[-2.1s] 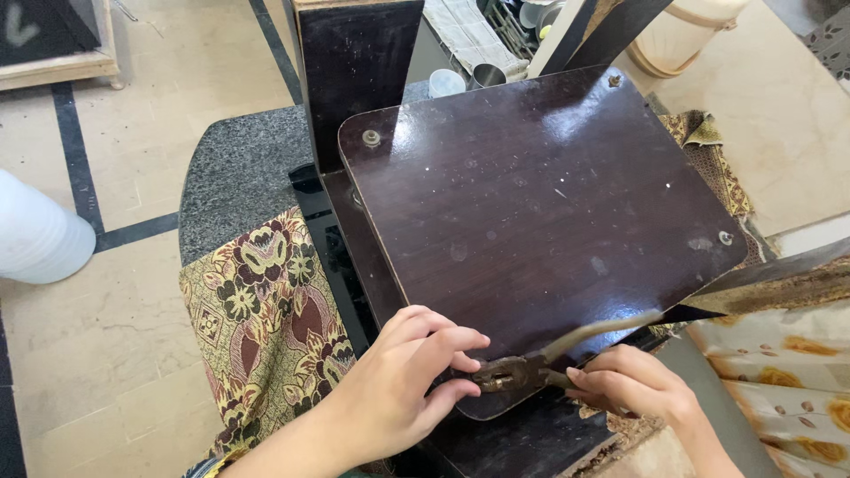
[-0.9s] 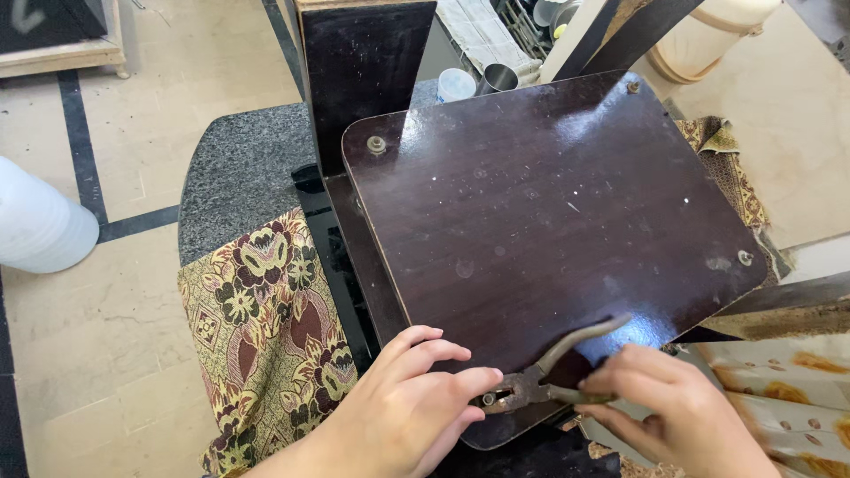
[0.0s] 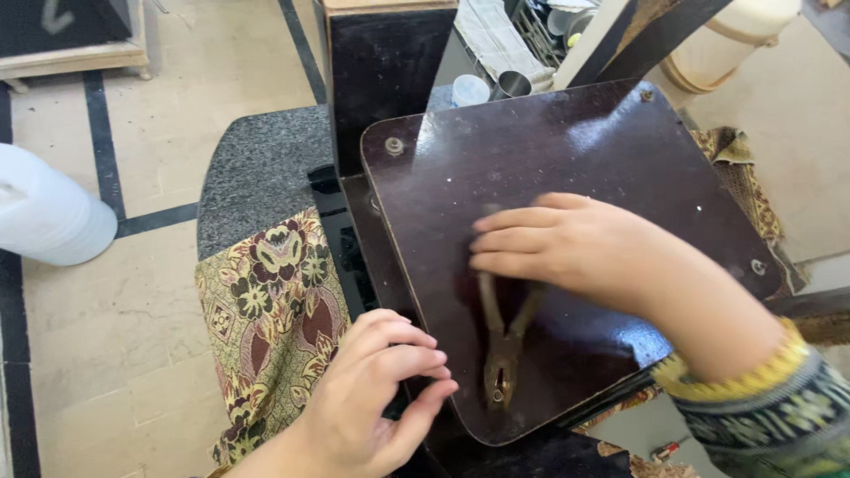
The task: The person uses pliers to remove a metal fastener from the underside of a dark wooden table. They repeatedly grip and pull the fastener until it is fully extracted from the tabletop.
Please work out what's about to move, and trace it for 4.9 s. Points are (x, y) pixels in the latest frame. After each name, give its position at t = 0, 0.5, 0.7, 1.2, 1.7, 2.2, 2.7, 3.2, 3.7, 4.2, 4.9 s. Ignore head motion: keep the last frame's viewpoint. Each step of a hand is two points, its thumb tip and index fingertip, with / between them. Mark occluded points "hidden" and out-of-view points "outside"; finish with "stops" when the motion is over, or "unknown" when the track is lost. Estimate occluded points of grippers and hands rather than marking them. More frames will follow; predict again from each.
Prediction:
rusty metal pliers: (506, 332) (430, 383) (437, 389) (435, 395) (432, 394) (442, 355) (515, 340) (551, 348) (553, 359) (552, 362) (549, 347)
left hand: (452, 387)/(436, 358) (358, 382)/(281, 400) (341, 398)/(286, 420) (338, 356)/(351, 308) (352, 344)/(363, 316) (404, 271)/(400, 275) (581, 266)/(605, 260) (553, 310)/(589, 293) (560, 322)/(584, 314) (568, 321)/(593, 317) (553, 307)/(574, 291)
right hand: (536, 270)/(480, 258) (378, 387)/(381, 387) (367, 411)/(365, 418) (372, 379)/(367, 375) (399, 353)/(395, 367) (561, 313)/(548, 298) (565, 337)/(539, 313) (577, 359)/(578, 338) (577, 381)/(571, 351) (573, 387)/(575, 354) (581, 359)/(577, 336)

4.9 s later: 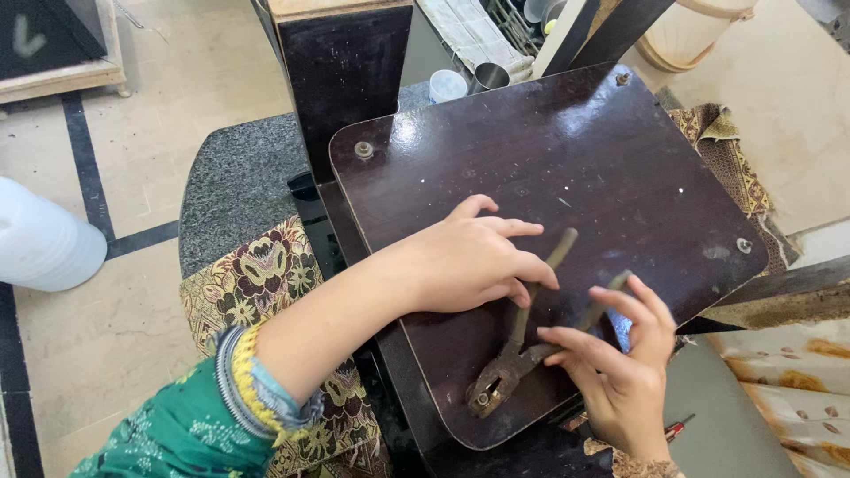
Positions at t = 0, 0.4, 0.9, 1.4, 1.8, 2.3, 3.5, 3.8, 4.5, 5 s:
rusty metal pliers: (526, 345) (504, 326) (489, 327) (464, 328) (423, 345) (401, 385) (436, 341) (408, 383) (407, 401) (412, 402)
left hand: (526, 304)/(547, 287) (486, 295)/(504, 222) (455, 285)/(464, 213) (426, 299)/(399, 201) (388, 360)/(360, 223) (366, 442)/(344, 319) (372, 347)/(421, 258) (361, 440)/(350, 324) (334, 451)/(339, 409) (336, 477)/(341, 417)
right hand: (559, 355)/(553, 332) (536, 322)/(540, 288) (524, 315)/(538, 251) (489, 307)/(479, 240) (441, 317)/(415, 238) (404, 355)/(351, 268) (519, 187)/(537, 167) (507, 194)/(522, 175) (530, 174)/(517, 176) (535, 172)/(515, 178)

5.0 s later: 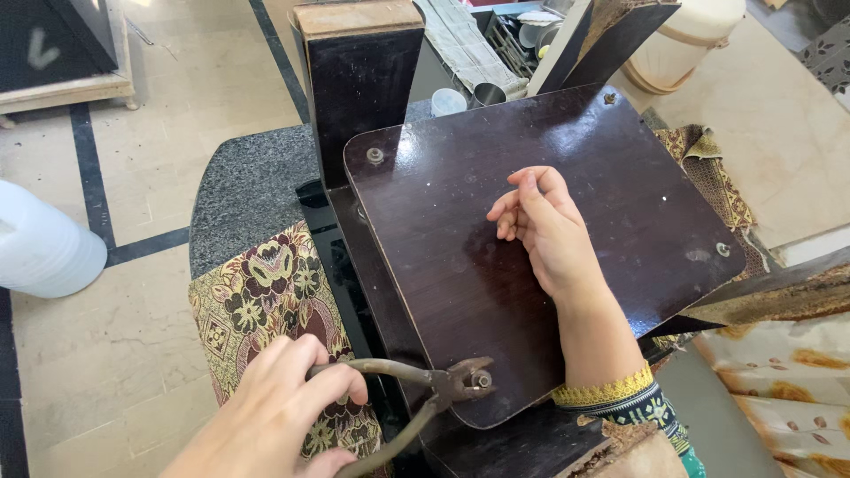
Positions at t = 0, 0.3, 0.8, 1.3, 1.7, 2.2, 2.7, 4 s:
rusty metal pliers: (418, 392) (419, 385) (431, 353) (436, 344) (438, 344) (417, 379) (419, 405) (434, 342)
left hand: (346, 463)/(350, 406) (343, 444)/(346, 385) (326, 398)/(375, 309) (338, 339)/(383, 288) (344, 332)/(370, 286) (356, 436)/(347, 379) (350, 456)/(349, 409) (343, 358)/(373, 301)
right hand: (531, 175)/(512, 182) (531, 175)/(511, 182) (531, 176)/(512, 183) (532, 174)/(513, 181) (535, 173)/(513, 181) (533, 173)/(512, 181) (527, 177)/(511, 183) (473, 217)/(491, 169)

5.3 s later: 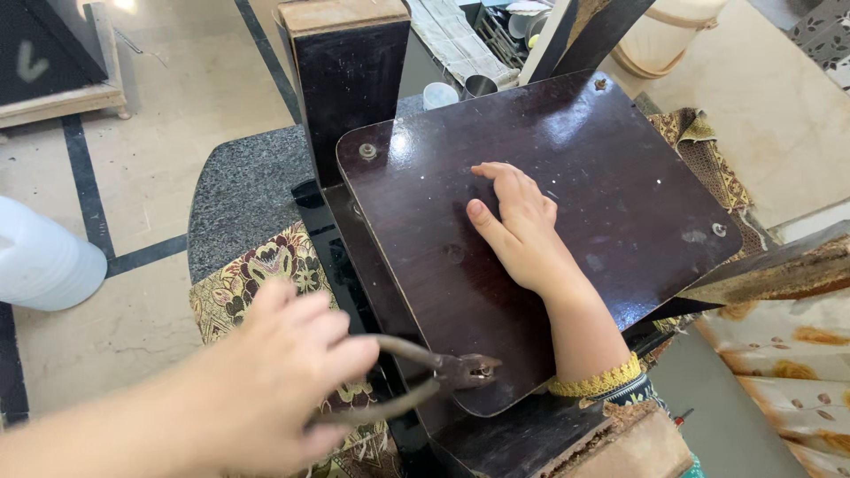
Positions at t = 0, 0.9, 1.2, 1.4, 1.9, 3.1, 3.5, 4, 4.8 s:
rusty metal pliers: (418, 373) (431, 328) (413, 376) (424, 404) (403, 403) (486, 277) (514, 295) (503, 313) (501, 311)
left hand: (327, 441)/(350, 373) (329, 303)/(376, 280) (311, 442)/(323, 385) outside/(341, 425) outside/(343, 422) (474, 206)/(488, 195) (504, 229)/(503, 206) (502, 255)/(501, 203) (495, 289)/(478, 191)
right hand: (471, 204)/(477, 171) (474, 197)/(478, 165) (472, 198)/(476, 167) (470, 198)/(474, 170) (463, 198)/(468, 170) (522, 257)/(525, 217) (556, 263)/(554, 232) (541, 288)/(538, 255) (533, 288)/(563, 216)

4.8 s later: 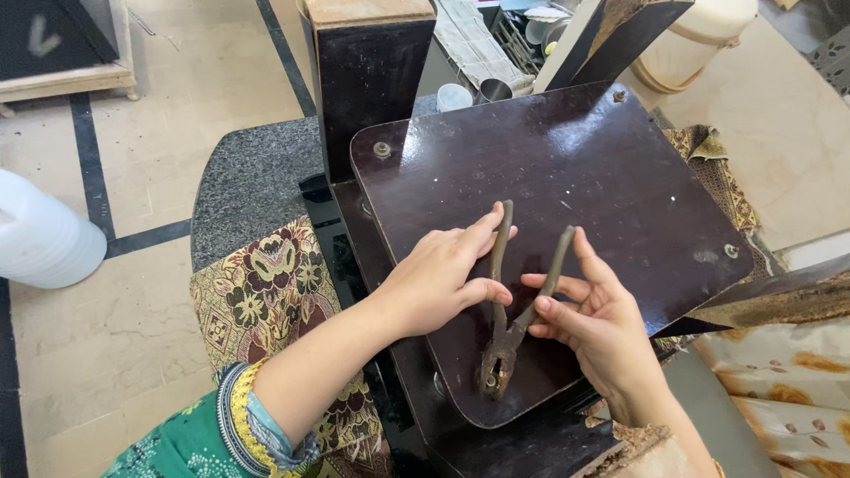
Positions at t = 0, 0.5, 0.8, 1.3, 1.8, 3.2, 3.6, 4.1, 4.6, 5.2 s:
rusty metal pliers: (511, 321) (504, 321) (482, 317) (432, 334) (417, 359) (507, 327) (503, 327) (490, 323) (491, 327) (476, 330)
left hand: (508, 300)/(497, 201) (504, 300)/(488, 201) (475, 306)/(434, 217) (428, 351)/(316, 273) (359, 370)/(316, 346) (501, 238)/(507, 205) (497, 236)/(491, 208) (467, 236)/(462, 210) (469, 239)/(466, 211) (451, 243)/(450, 217)
right hand: (545, 301)/(579, 230) (529, 294)/(545, 230) (502, 291)/(497, 211) (427, 306)/(379, 245) (403, 332)/(354, 302) (551, 296)/(576, 228) (541, 290)/(570, 225) (522, 286)/(545, 218) (517, 284)/(532, 222) (487, 277)/(483, 228)

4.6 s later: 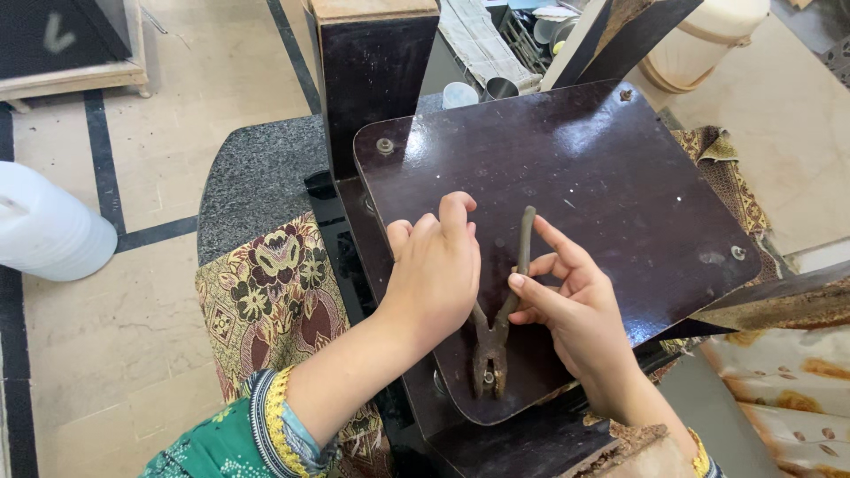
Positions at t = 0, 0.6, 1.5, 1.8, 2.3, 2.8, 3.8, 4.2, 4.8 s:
rusty metal pliers: (491, 323) (477, 325) (417, 361) (417, 365) (436, 333) (493, 290) (506, 309) (502, 312) (504, 316)
left hand: (471, 235)/(469, 206) (453, 238)/(452, 213) (346, 398)/(340, 367) (344, 396)/(341, 382) (367, 299)/(364, 279) (467, 210)/(442, 173) (492, 268)/(480, 189) (491, 269)/(481, 187) (495, 273)/(492, 191)
right hand: (518, 280)/(534, 220) (489, 273)/(486, 225) (383, 339)/(330, 313) (387, 339)/(335, 312) (419, 290)/(391, 244) (511, 250)/(517, 196) (543, 278)/(571, 227) (537, 279)/(562, 224) (534, 279)/(563, 219)

